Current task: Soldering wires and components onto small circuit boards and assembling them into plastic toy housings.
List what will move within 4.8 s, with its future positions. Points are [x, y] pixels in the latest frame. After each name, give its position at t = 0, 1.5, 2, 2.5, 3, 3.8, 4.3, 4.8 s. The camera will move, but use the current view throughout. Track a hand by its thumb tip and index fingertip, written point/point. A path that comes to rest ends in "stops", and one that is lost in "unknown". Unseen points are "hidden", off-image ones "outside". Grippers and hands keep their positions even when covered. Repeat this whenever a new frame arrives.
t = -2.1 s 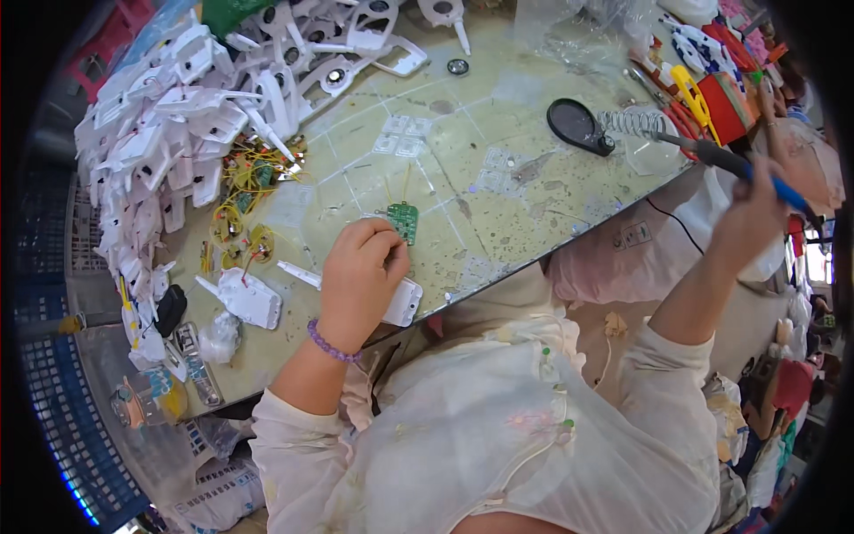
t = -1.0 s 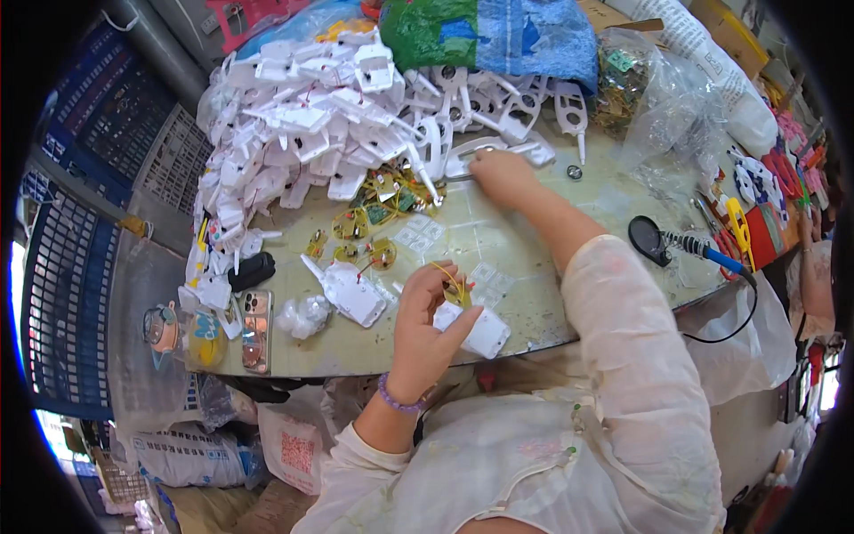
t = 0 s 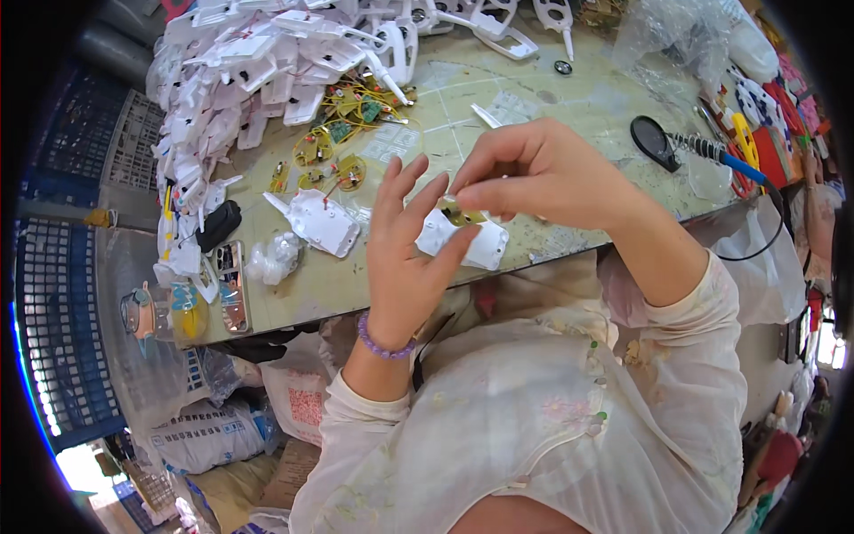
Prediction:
blue and black soldering iron: [718, 155] [726, 225] [618, 194] [607, 189] [604, 187] [619, 189] [639, 199] [640, 202]
left hand: [465, 229]/[449, 184] [510, 198]/[507, 194] [508, 202]/[507, 197] [510, 202]/[509, 201] [509, 203]/[508, 200] [507, 203]/[508, 199] [528, 244]/[526, 215] [516, 235]/[520, 221]
right hand: [465, 203]/[457, 199] [753, 255]/[762, 241] [657, 234]/[651, 216] [652, 234]/[643, 214] [642, 232]/[639, 211] [666, 232]/[659, 215] [685, 234]/[676, 220] [682, 234]/[674, 219]

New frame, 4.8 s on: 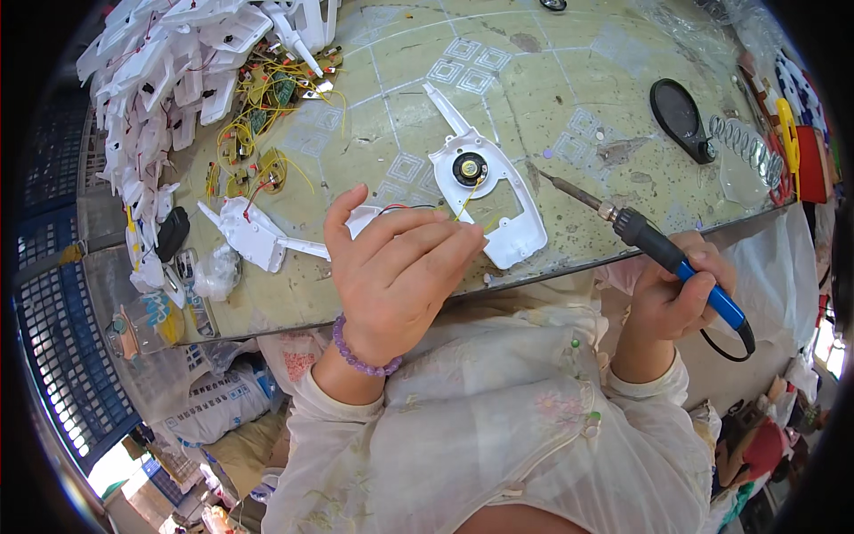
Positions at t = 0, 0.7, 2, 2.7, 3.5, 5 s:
blue and black soldering iron: [650, 242] [603, 215] [609, 211] [813, 242] [768, 174] [768, 174]
white toy back housing with antenna: [364, 227] [364, 227] [364, 227] [364, 227] [398, 250] [378, 238]
white toy front housing with speaker: [488, 195] [488, 195] [488, 195] [488, 195] [488, 194] [358, 225]
left hand: [467, 250]/[468, 240] [469, 202]/[475, 195] [469, 201]/[473, 193] [424, 215]/[416, 181] [419, 259]/[401, 253] [426, 252]/[367, 175]
right hand: [700, 279]/[694, 248] [665, 267]/[663, 230] [667, 255]/[664, 225] [832, 255]/[827, 241] [521, 192]/[540, 179] [443, 225]/[418, 226]

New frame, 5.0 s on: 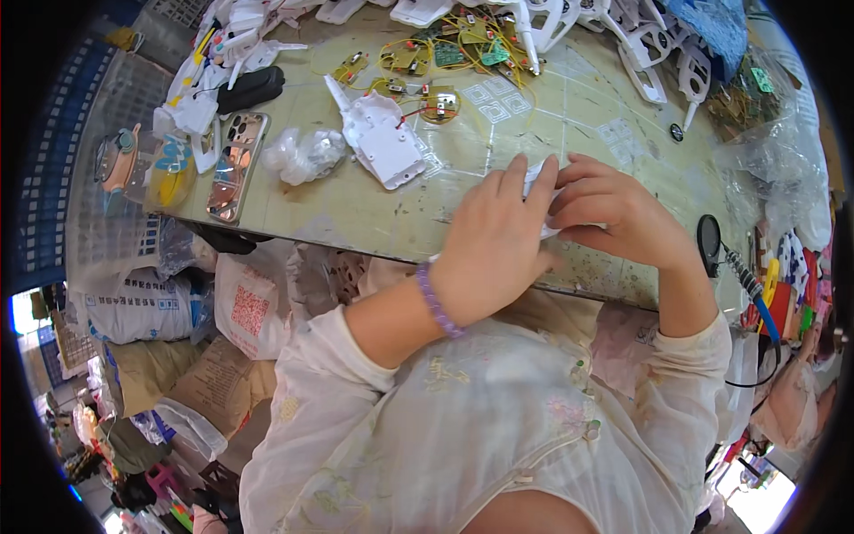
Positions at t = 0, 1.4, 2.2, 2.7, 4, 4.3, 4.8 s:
white toy back housing with red and black wires: hidden hidden outside [513, 211] [504, 218] stops
green circuit board with yellow wires: hidden hidden hidden hidden [537, 123] [623, 208] [612, 202]
left hand: [548, 245]/[550, 166] [301, 34]/[304, 12] outside [421, 90]/[413, 82] [471, 70]/[509, 92] [572, 134]/[584, 149] [593, 151]/[585, 156]
right hand: [573, 232]/[567, 223] [611, 259]/[616, 252] [604, 264]/[611, 257] [521, 271]/[555, 209] [586, 245]/[599, 220] [629, 219]/[630, 190] [619, 213]/[623, 184]

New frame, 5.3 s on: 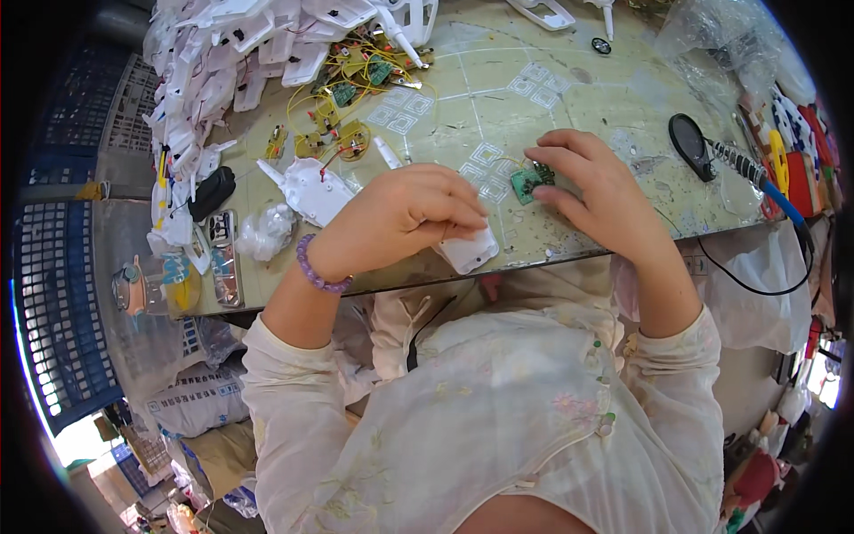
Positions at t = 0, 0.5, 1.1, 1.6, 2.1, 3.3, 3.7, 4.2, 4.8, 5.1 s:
blue and black soldering iron: [757, 178] [757, 178] [757, 178] [757, 178] [757, 178] [762, 181] [806, 257] [657, 220] [633, 215] [629, 215]
white toy back housing with red and black wires: [456, 234] [471, 232] [483, 225] [480, 222] [482, 223] [490, 228] stops
green circuit board with yellow wires: [532, 182] [538, 160] [538, 160] [538, 160] [538, 160] [535, 161] stops
left hand: [461, 233]/[480, 221] [512, 199]/[499, 190] [515, 194]/[508, 179] [512, 194]/[505, 177] [503, 186]/[504, 178] [516, 189]/[515, 184] [517, 188]/[517, 181] [516, 193]/[518, 185] stops
right hand: [552, 186]/[532, 151] [543, 196]/[547, 184] [526, 195]/[528, 189] [529, 192]/[526, 187] [515, 250]/[521, 244] [766, 186]/[776, 183] [826, 273]/[822, 271] [696, 249]/[689, 229] [670, 261]/[658, 238] [664, 265]/[654, 238]

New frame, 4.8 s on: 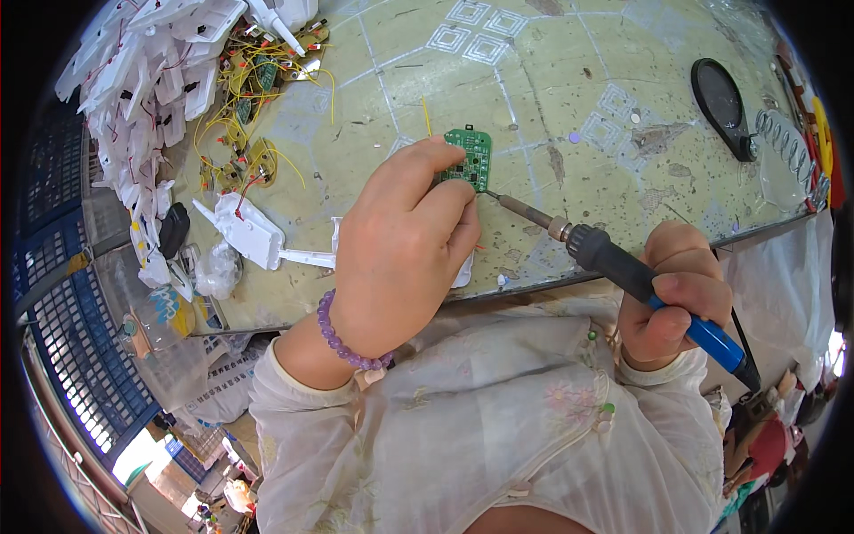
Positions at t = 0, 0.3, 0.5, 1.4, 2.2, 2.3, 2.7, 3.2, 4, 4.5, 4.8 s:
blue and black soldering iron: [617, 264] [609, 264] [606, 263] [601, 265] [614, 276] [614, 275] [638, 274] [688, 306] [660, 321] [648, 338] [633, 342]
left hand: [457, 200]/[460, 190] [459, 204]/[459, 194] [460, 204]/[460, 194] [460, 207]/[461, 197] [461, 205]/[461, 195] [461, 205]/[461, 195] [461, 205]/[460, 193] [445, 247]/[455, 234] [458, 195]/[461, 184] [464, 199]/[465, 187] [442, 206]/[442, 194]
right hand: [661, 345]/[659, 283] [650, 350]/[653, 283] [647, 347]/[651, 283] [628, 316]/[642, 275] [627, 333]/[644, 292] [628, 331]/[645, 289] [679, 320]/[674, 272] [699, 266]/[700, 237] [692, 254]/[698, 228] [686, 269]/[684, 232] [675, 279]/[673, 245]

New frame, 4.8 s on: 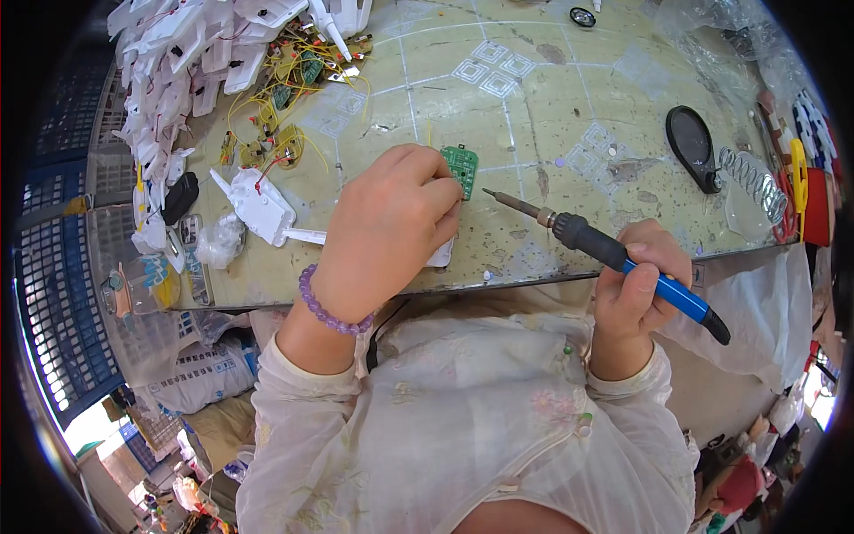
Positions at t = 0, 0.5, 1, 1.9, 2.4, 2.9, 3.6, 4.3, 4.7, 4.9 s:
blue and black soldering iron: [594, 244] [576, 240] [571, 239] [567, 248] [571, 247] [570, 247] [577, 246] [819, 304] [769, 204] [769, 204]
left hand: [443, 208]/[446, 196] [442, 207]/[436, 206] [442, 207]/[436, 206] [444, 205]/[444, 200] [441, 205]/[442, 202] [441, 206]/[442, 203] [438, 205]/[438, 203] [439, 202]/[436, 201] [470, 199]/[462, 187] [491, 184]/[470, 149]
right hand: [638, 272]/[636, 247] [605, 269]/[617, 249] [595, 266]/[609, 247] [578, 279]/[594, 261] [581, 280]/[594, 261] [577, 280]/[590, 261] [589, 275]/[604, 257] [834, 309]/[830, 297] [743, 219]/[750, 234] [561, 114]/[562, 101]

